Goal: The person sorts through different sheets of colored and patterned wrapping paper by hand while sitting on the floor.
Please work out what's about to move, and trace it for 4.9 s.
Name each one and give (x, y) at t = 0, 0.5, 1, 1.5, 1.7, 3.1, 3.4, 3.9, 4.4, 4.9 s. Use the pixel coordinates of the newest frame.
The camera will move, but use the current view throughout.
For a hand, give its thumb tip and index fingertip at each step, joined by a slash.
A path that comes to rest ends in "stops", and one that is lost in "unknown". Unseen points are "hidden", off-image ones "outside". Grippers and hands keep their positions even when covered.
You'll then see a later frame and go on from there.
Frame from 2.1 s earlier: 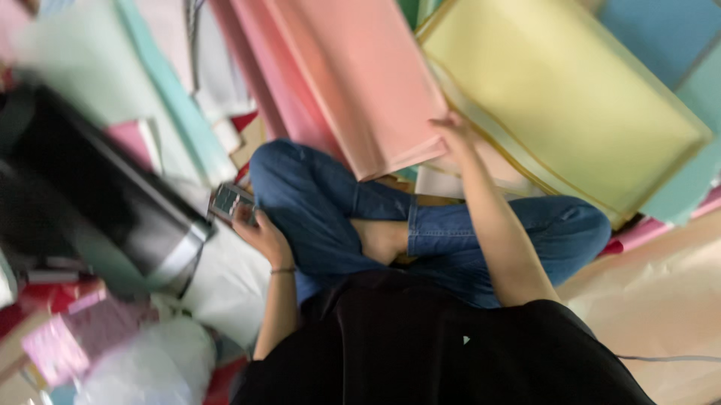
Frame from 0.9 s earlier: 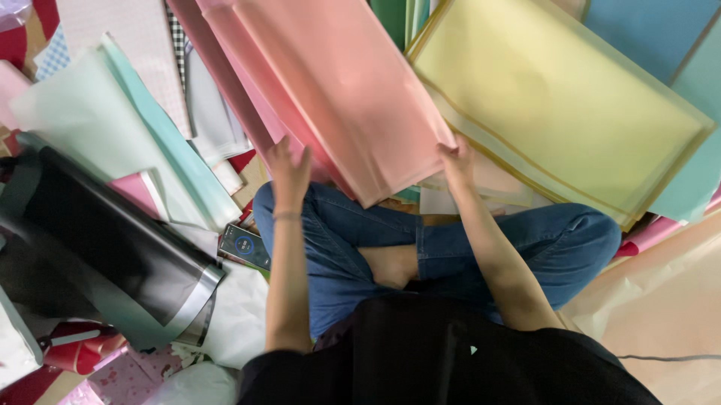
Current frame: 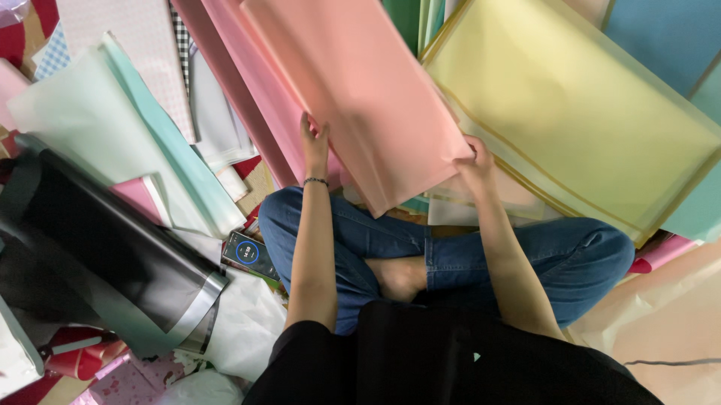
salmon wrapping sheet: (360, 90) (368, 73) (460, 90) (412, 113) (389, 102) (356, 106) (337, 90) (276, 86) (278, 91) (268, 85)
peach gold-bordered wrapping sheets: (513, 194) (513, 194) hidden hidden hidden (464, 141) (404, 145) (354, 125) (361, 137) (351, 119)
pale pink translucent wrapping sheet: hidden hidden (339, 89) (285, 72) (285, 72) (285, 72) (285, 72) (285, 72) (285, 72) hidden
left hand: (334, 118)/(301, 100) (315, 97)/(320, 104) (326, 129)/(307, 121) (366, 143)/(356, 145) (371, 157)/(355, 140) (327, 148)/(298, 120) (345, 150)/(307, 122) (322, 129)/(308, 131) (329, 130)/(298, 122) (285, 135)/(278, 126)
right hand: (451, 163)/(458, 137) (432, 154)/(438, 139) (587, 136)/(593, 114) (501, 173)/(504, 157) (470, 186)/(472, 175) (455, 149)/(459, 150) (377, 163)/(379, 146) (326, 202)/(322, 185) (407, 173)/(436, 139) (396, 147)/(432, 106)

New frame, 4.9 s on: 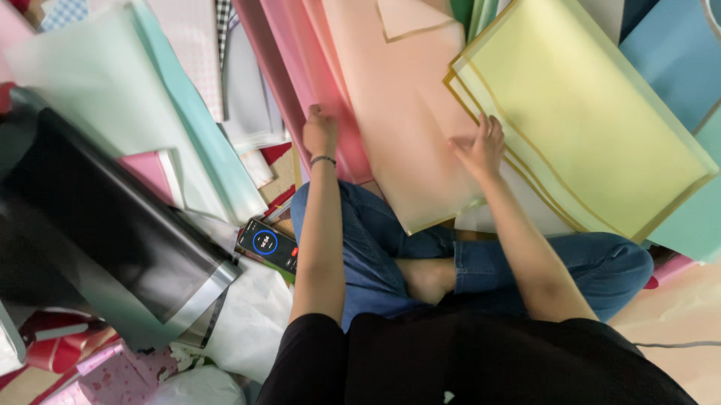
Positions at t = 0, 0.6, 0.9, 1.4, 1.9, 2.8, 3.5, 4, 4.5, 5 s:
salmon wrapping sheet: (326, 62) (319, 56) (314, 51) (314, 51) (317, 34) (329, 112) (330, 63) (304, 72) (306, 70) (267, 26)
peach gold-bordered wrapping sheets: (406, 107) (378, 101) (385, 97) (399, 97) (395, 95) (373, 80) (393, 81) (363, 79) (358, 75) (328, 71)
dusty rose gold-bordered wrapping sheet: (270, 73) (270, 73) (270, 73) (270, 73) (270, 73) (270, 73) (267, 49) (258, 44) (256, 27) outside
bright pink gold-bordered wrapping sheet: (293, 62) (293, 62) (293, 62) (293, 62) (293, 62) (293, 62) (295, 47) (273, 53) (278, 41) (260, 5)
left hand: (330, 116)/(322, 106) (316, 109)/(300, 82) (339, 92)/(328, 63) (382, 95)/(325, 74) (347, 62)/(323, 76) (328, 63)/(293, 72) (329, 71)/(304, 66) (293, 57)/(271, 76) (319, 93)/(269, 77) (274, 64)/(244, 49)
right hand: (443, 141)/(483, 105) (363, 190)/(377, 147) (402, 184)/(420, 155) (449, 165)/(474, 150) (462, 153)/(478, 142) (424, 138)/(442, 110) (452, 139)/(470, 116) (412, 127)/(416, 115) (402, 138)/(413, 115) (373, 139)/(389, 125)

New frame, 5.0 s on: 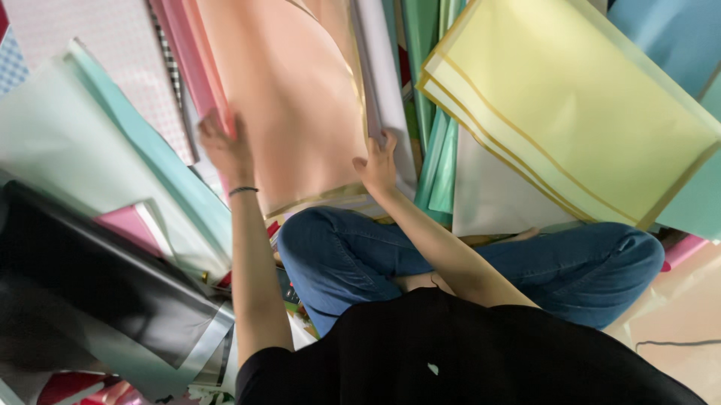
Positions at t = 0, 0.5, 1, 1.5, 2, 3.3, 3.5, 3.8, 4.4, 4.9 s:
salmon wrapping sheet: (214, 73) outside outside outside outside (232, 84) (225, 83) (205, 87) (204, 76) (209, 70)
peach gold-bordered wrapping sheets: (293, 101) (290, 57) (291, 54) (281, 84) (289, 96) (313, 100) (306, 99) (290, 100) (284, 99) (289, 96)
dusty rose gold-bordered wrapping sheet: (175, 51) (168, 105) stops
bright pink gold-bordered wrapping sheet: (197, 62) (199, 100) (199, 100) (199, 100) (199, 100) (199, 100) (199, 100) (199, 100) (182, 71) (183, 69)
left hand: (233, 105)/(195, 99) (291, 126)/(251, 112) (250, 150)/(250, 90) (299, 96)/(294, 57) (327, 106)/(324, 72) (293, 144)/(271, 122) (273, 141)/(258, 123) (243, 126)/(197, 114) (234, 134)/(201, 125) (251, 129)/(219, 105)
right hand: (354, 161)/(368, 145) (364, 140)/(379, 117) (364, 160)/(371, 120) (357, 165)/(365, 129) (371, 173)/(371, 150) (364, 164)/(374, 142) (359, 158)/(372, 141) (345, 156)/(355, 137) (345, 156)/(360, 130) (344, 140)/(345, 105)

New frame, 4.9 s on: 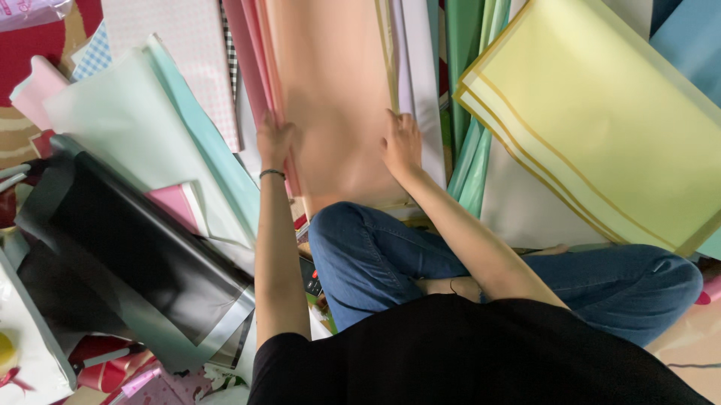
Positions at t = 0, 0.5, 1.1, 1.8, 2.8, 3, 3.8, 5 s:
salmon wrapping sheet: (268, 68) (257, 73) (242, 81) (240, 88) (281, 87) (315, 61) (327, 173) (148, 220)
peach gold-bordered wrapping sheets: (336, 96) (373, 107) (308, 111) (309, 110) (342, 101) (366, 96) (360, 92) (190, 172)
dusty rose gold-bordered wrapping sheet: (242, 56) (242, 56) (202, 71) (208, 68) (251, 73) (251, 73) (251, 73) (262, 121)
bright pink gold-bordered wrapping sheet: (257, 56) (315, 58) (218, 75) (226, 78) (269, 71) (301, 61) (284, 63) hidden
left hand: (298, 123)/(271, 100) (335, 119)/(332, 105) (268, 125)/(254, 118) (267, 120)/(261, 107) (306, 140)/(282, 112) (325, 125)/(311, 97) (335, 132)/(312, 111) (235, 157)/(219, 141)
right hand: (382, 140)/(387, 107) (316, 87)/(352, 71) (240, 124)/(268, 107) (363, 140)/(377, 110) (373, 152)/(381, 141) (390, 137)/(397, 129) (426, 132)/(432, 113) (351, 143)/(379, 123)

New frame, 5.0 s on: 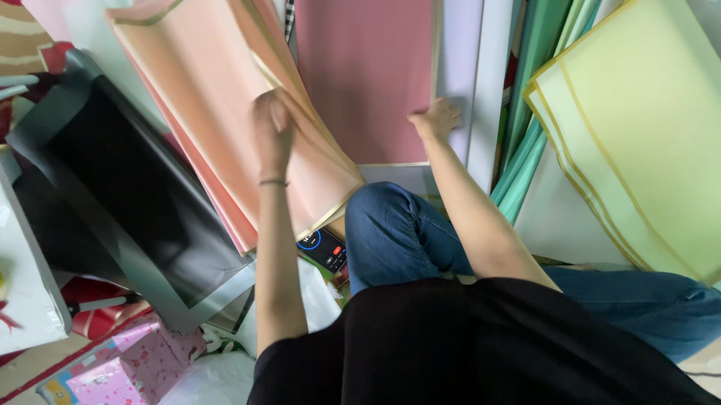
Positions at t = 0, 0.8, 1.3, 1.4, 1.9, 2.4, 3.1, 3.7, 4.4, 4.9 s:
salmon wrapping sheet: (208, 180) (208, 180) (208, 180) (208, 180) (208, 180) (208, 180) (208, 180) (196, 160) hidden hidden
peach gold-bordered wrapping sheets: (242, 118) (249, 122) (249, 122) (249, 122) (249, 122) (249, 122) (249, 122) (257, 132) (254, 131) (253, 149)
dusty rose gold-bordered wrapping sheet: (366, 73) (397, 60) (433, 44) (414, 41) (505, 180) (503, 78) (403, 80) (414, 82) stops
pale pink translucent wrapping sheet: hidden (289, 26) (289, 26) (289, 26) (289, 26) (289, 26) (289, 26) (289, 26) (289, 26) (301, 115)
left hand: (285, 111)/(272, 90) (344, 57)/(332, 53) (378, 52)/(363, 41) (389, 63)/(372, 44) (380, 148)/(419, 123) outside/(365, 1) (356, 100)/(330, 48) (250, 169)/(217, 175) (232, 177)/(208, 173) (222, 201)/(207, 189)
right hand: (404, 120)/(437, 105) (455, 118)/(454, 109) (425, 106)/(421, 80) (446, 95)/(439, 76) (558, 122)/(513, 116) (570, 72)/(579, 39) (434, 91)/(443, 64) (477, 98)/(485, 74) (401, 144)/(395, 132) (322, 153)/(330, 149)

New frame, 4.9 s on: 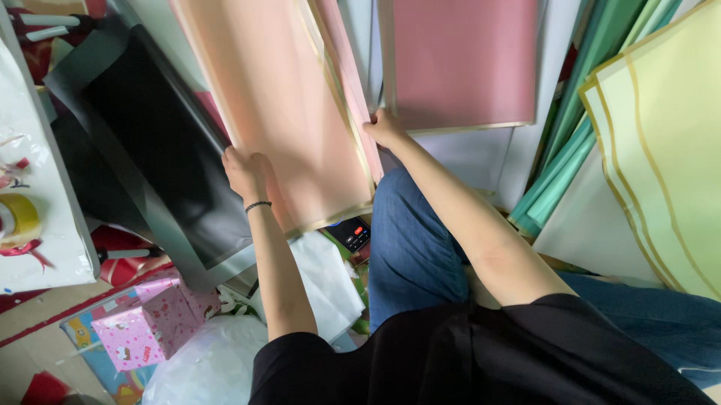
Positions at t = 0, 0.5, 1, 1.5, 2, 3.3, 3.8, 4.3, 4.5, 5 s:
peach gold-bordered wrapping sheets: (287, 113) (296, 111) (297, 102) (318, 88) (344, 81) (203, 167) stops
bright pink gold-bordered wrapping sheet: hidden hidden hidden (305, 178) (267, 101) (270, 61) (310, 57) (333, 46) (340, 14) (498, 31)
pale pink translucent wrapping sheet: (351, 79) (347, 83) (370, 80) (375, 55) (427, 68) (358, 45) (461, 37) (560, 45) (641, 64) (691, 129)
left hand: (251, 163)/(237, 149) (279, 139)/(247, 126) (261, 147)/(245, 154) (301, 113)/(267, 102) (316, 80)/(299, 79) (340, 109)/(300, 91) (347, 87)/(311, 75) (324, 110)/(300, 77) (337, 55)/outside (571, 71)/(516, 53)
right hand: (358, 125)/(366, 122) (350, 102)/(349, 102) (385, 89)/(403, 92) (384, 106)/(398, 84) (403, 105)/(414, 92) (448, 101)/(450, 99) (510, 118)/(513, 107) (616, 109)/(625, 96) (673, 161)/(679, 150) (698, 222)/(698, 209)

